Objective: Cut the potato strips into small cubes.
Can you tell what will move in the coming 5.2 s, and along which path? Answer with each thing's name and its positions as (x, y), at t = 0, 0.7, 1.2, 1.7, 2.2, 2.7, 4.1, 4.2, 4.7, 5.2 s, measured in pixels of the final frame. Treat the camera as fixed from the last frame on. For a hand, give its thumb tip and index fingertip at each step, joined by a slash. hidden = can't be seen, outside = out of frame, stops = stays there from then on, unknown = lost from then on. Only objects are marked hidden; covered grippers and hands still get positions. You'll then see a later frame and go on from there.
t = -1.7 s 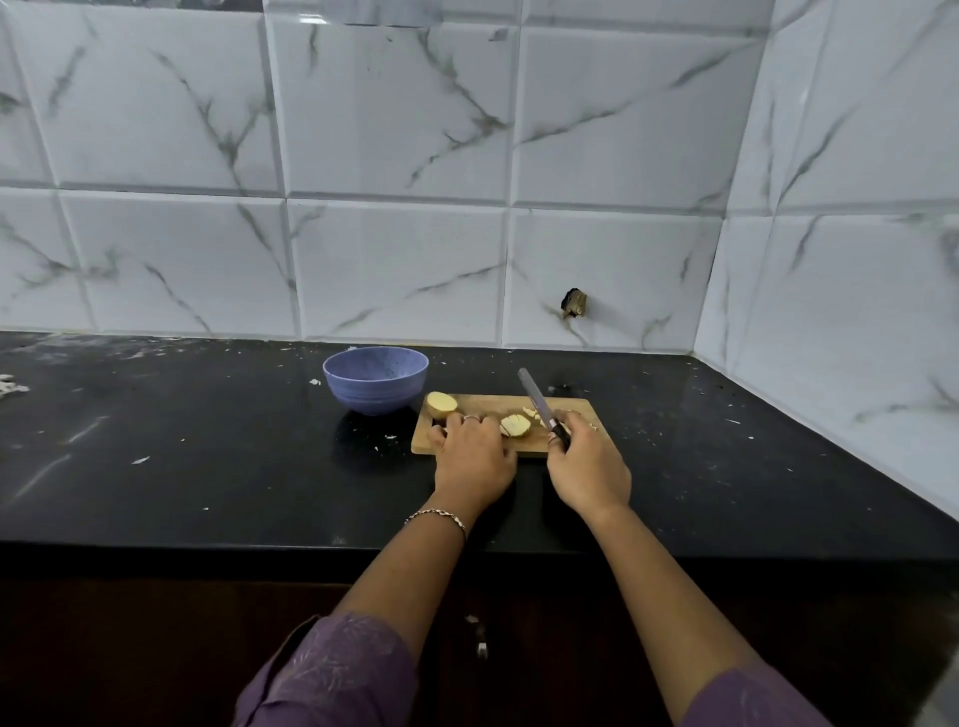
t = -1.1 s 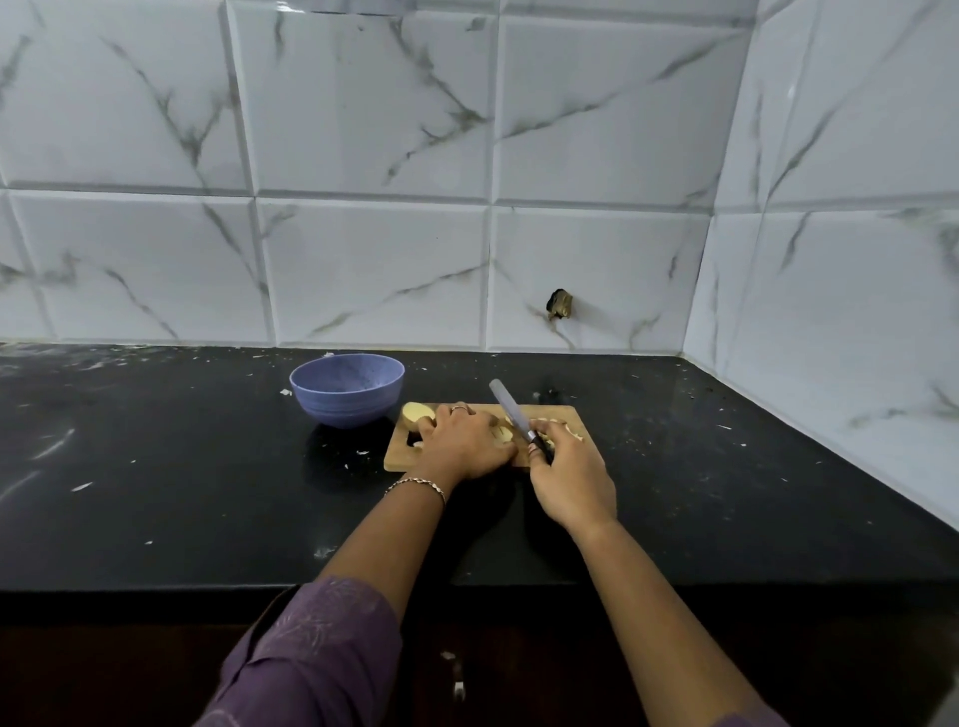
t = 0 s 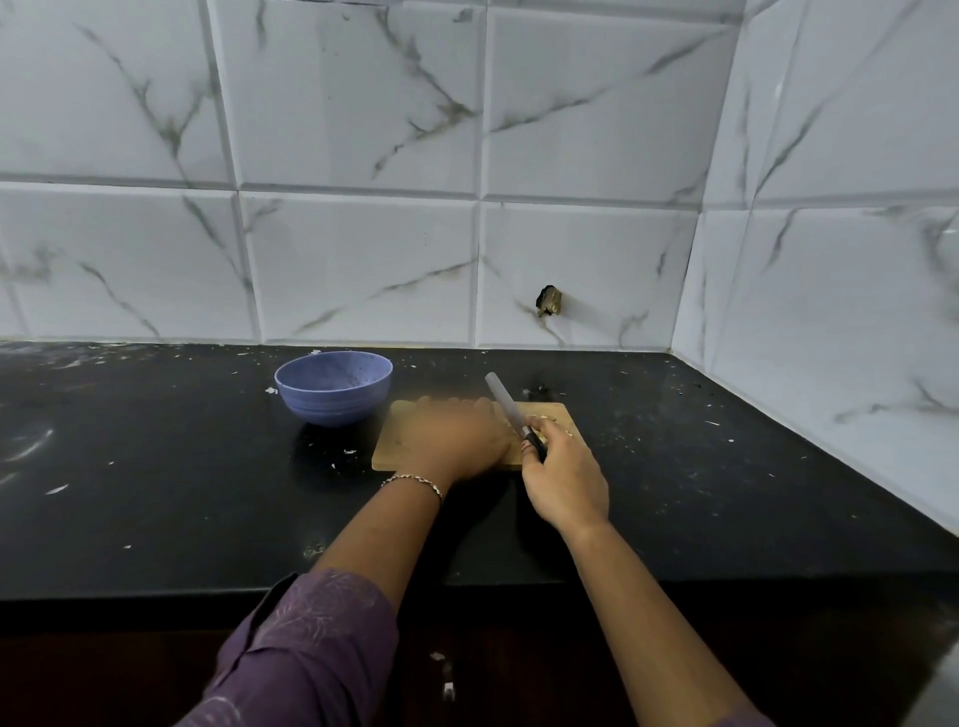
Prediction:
knife with black handle: (514, 414) (519, 415) (522, 411) (511, 427) (505, 428) (502, 431) (496, 427) (495, 429) (489, 428) (505, 417)
left hand: (507, 431)/(485, 419) (493, 426)/(474, 419) (493, 424)/(493, 426) (485, 434)/(484, 424) (489, 442)/(485, 447) (492, 442)/(489, 446) (492, 441)/(486, 452) (492, 441)/(486, 451) (494, 439)/(488, 447) (487, 440)/(485, 442)
right hand: (530, 439)/(525, 413) (532, 440)/(529, 414) (537, 439)/(534, 412) (529, 450)/(521, 420) (523, 453)/(511, 422) (529, 457)/(509, 435) (514, 449)/(503, 418) (514, 452)/(503, 423) (519, 454)/(499, 438) (522, 445)/(516, 418)

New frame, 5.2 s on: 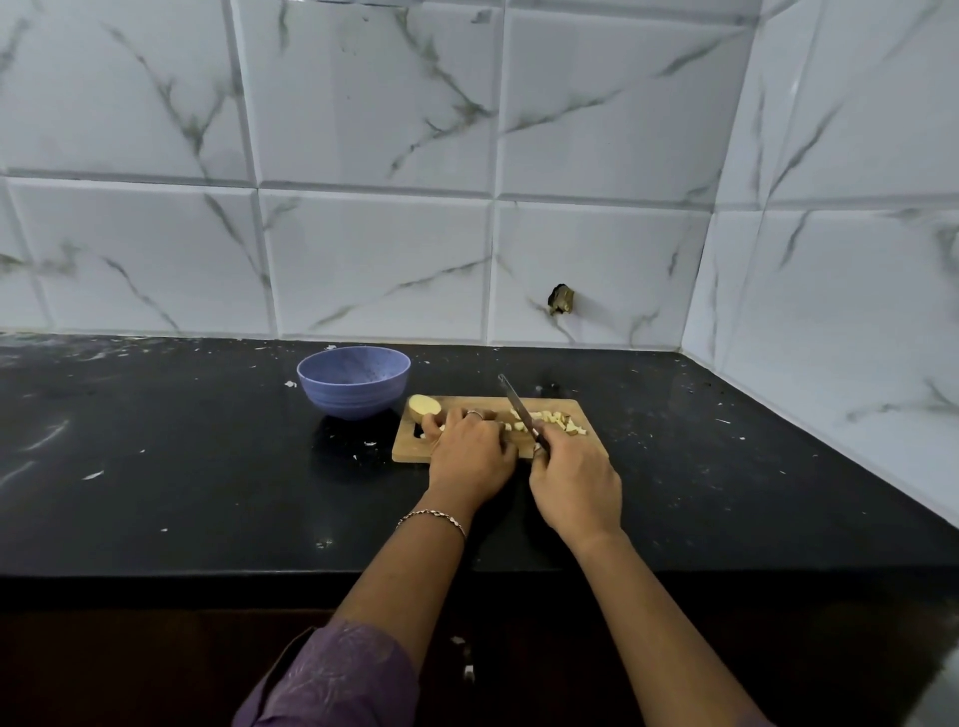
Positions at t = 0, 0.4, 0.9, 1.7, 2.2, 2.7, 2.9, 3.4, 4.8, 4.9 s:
knife with black handle: (523, 412) (514, 422) (507, 423) (515, 427) (518, 417) (526, 410) (530, 413) (524, 428) stops
potato strips: (508, 427) hidden hidden (486, 428) (498, 430) (510, 432) stops
left hand: (505, 434)/(502, 436) (507, 428)/(505, 434) (507, 432)/(503, 437) (481, 421)/(473, 413) (498, 427)/(489, 433) (498, 430)/(506, 417) (496, 431)/(504, 418) (498, 427)/(491, 428) stops
right hand: (540, 439)/(534, 413) (531, 441)/(525, 412) (529, 448)/(515, 436) (533, 446)/(521, 424) (537, 439)/(530, 412) (543, 433)/(541, 404) (546, 438)/(543, 410) (544, 451)/(535, 426) (545, 451)/(533, 424) (540, 447)/(533, 418)

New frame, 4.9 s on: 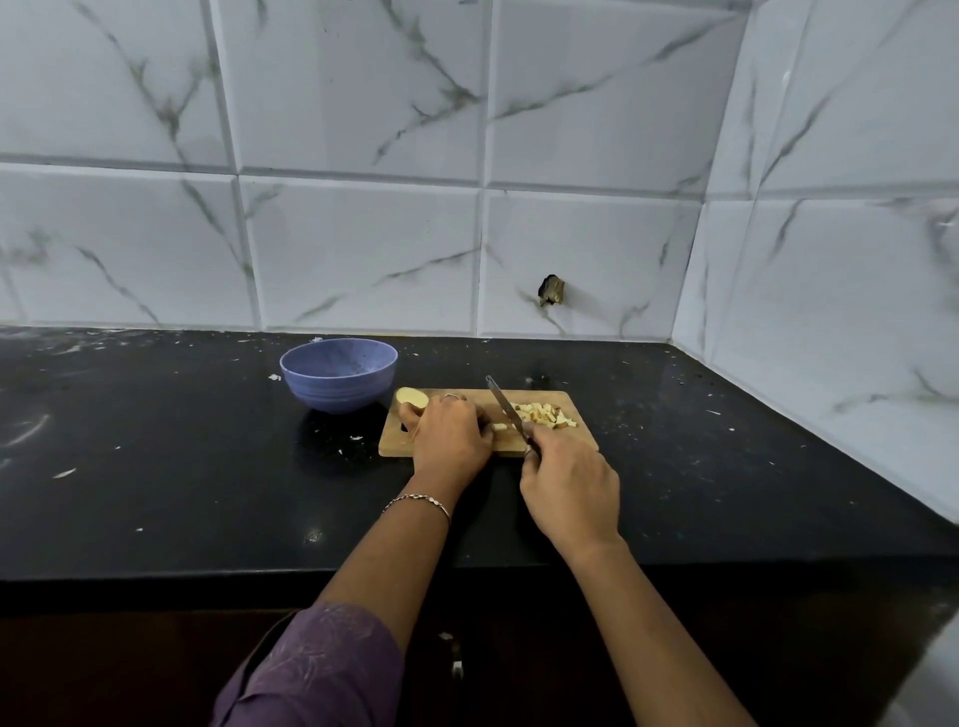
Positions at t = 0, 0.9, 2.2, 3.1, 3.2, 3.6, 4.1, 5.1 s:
knife with black handle: (512, 414) (508, 420) (502, 423) (496, 422) (496, 422) (501, 413) (497, 421) (495, 421)
potato strips: (499, 427) (496, 425) (488, 426) (487, 425) (487, 425) (486, 425) (480, 424) (469, 424)
left hand: (486, 420)/(484, 422) (486, 419)/(484, 421) (486, 416)/(483, 416) (483, 419)/(484, 420) (484, 418)/(485, 416) (481, 417)/(478, 410) (480, 417)/(478, 417) (453, 415)/(458, 398)
right hand: (529, 439)/(523, 410) (528, 445)/(514, 418) (526, 447)/(510, 427) (518, 447)/(505, 427) (522, 450)/(507, 427) (523, 440)/(517, 408) (518, 442)/(511, 414) (517, 446)/(507, 419)

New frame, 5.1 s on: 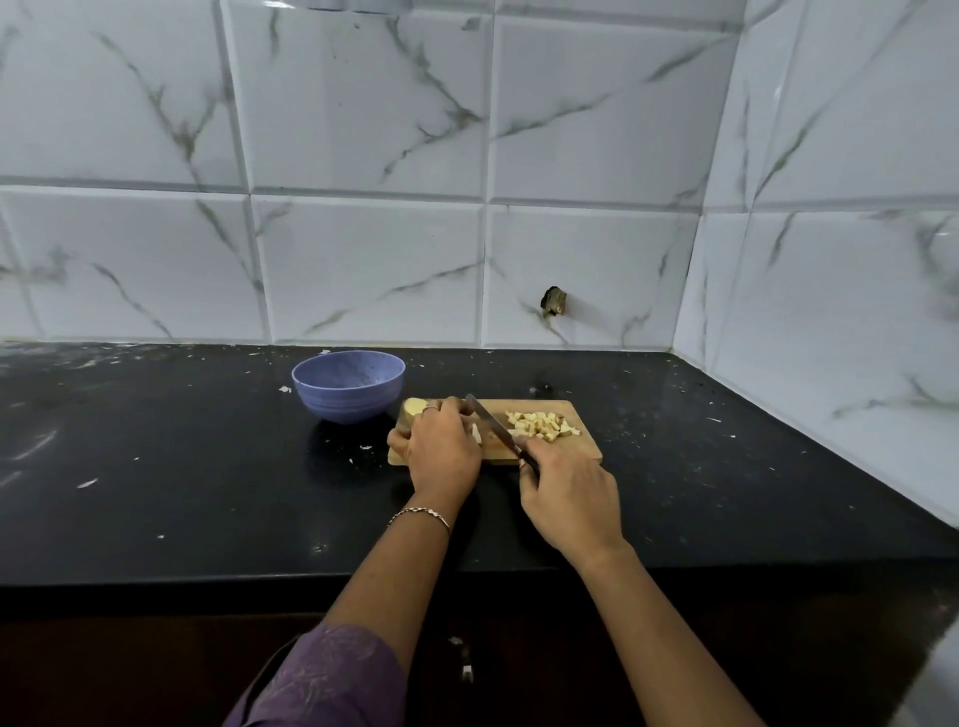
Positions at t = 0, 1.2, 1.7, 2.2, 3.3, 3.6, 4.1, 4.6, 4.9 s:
potato strips: (475, 433) (486, 436) (501, 436) (497, 430) stops
left hand: (460, 425)/(464, 408) (490, 427)/(479, 419) (492, 427)/(486, 424) (490, 426)/(482, 426) (484, 425)/(483, 422) (484, 425)/(489, 420) (479, 425)/(481, 418) (479, 425)/(478, 430) (485, 427)/(482, 428)
right hand: (522, 454)/(513, 428) (534, 444)/(529, 417) (535, 446)/(530, 418) (530, 457)/(516, 437) (528, 455)/(515, 436) (533, 453)/(518, 426) (528, 446)/(524, 414) (524, 455)/(514, 435) (528, 458)/(514, 436)

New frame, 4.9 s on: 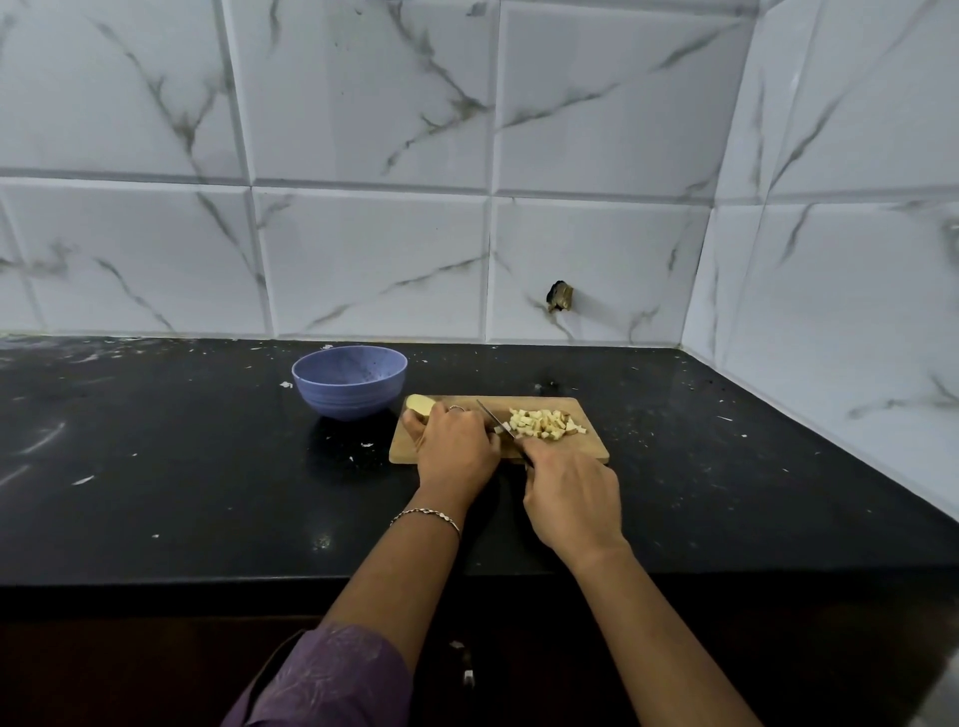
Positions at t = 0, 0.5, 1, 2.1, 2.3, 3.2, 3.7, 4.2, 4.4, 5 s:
knife with black handle: (503, 429) (519, 417) (502, 428) (502, 430) (501, 430) (512, 424) (503, 434) (523, 420) (536, 402) (549, 417)
left hand: (488, 424)/(485, 425) (490, 428)/(484, 433) (487, 428)/(485, 434) (482, 424)/(479, 430) (483, 425)/(483, 432) (478, 421)/(477, 413) (465, 422)/(457, 390) (483, 429)/(476, 411) (490, 430)/(481, 403) (520, 414)/(525, 386)
right hand: (533, 457)/(518, 434) (541, 448)/(531, 414) (527, 454)/(512, 425) (524, 451)/(516, 422) (523, 453)/(514, 428) (531, 449)/(523, 413) (526, 455)/(518, 433) (547, 436)/(538, 417) (558, 421)/(555, 408) (562, 424)/(553, 397)

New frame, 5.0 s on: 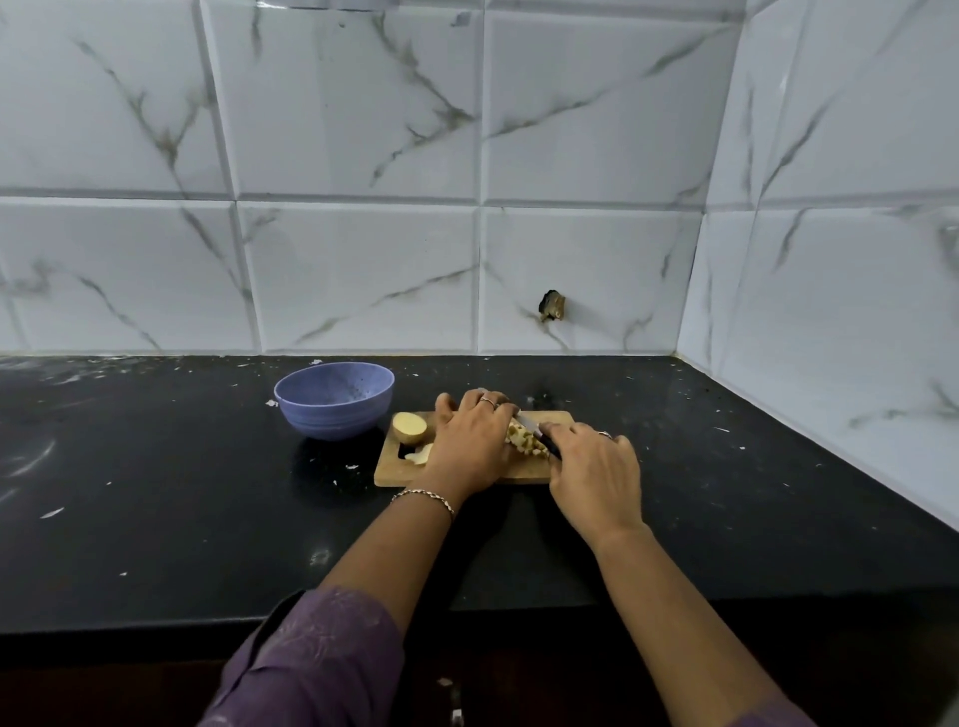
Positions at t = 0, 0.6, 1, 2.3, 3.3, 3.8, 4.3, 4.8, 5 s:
knife with black handle: (539, 435) (529, 426) (511, 429) (486, 450) (480, 453) (478, 453) (495, 443) (481, 453) (477, 455)
left hand: (509, 431)/(515, 401) (475, 413)/(482, 384) (441, 433)/(429, 432) (473, 456)/(473, 462) (472, 459)/(464, 470) (480, 457)/(470, 472) (480, 460)/(469, 461) stops
right hand: (552, 442)/(543, 414) (550, 444)/(546, 425) (536, 455)/(534, 438) (521, 478)/(497, 454) (503, 480)/(492, 451) (508, 480)/(489, 457) (517, 470)/(505, 437) (502, 473)/(494, 440) (497, 477)/(488, 454)

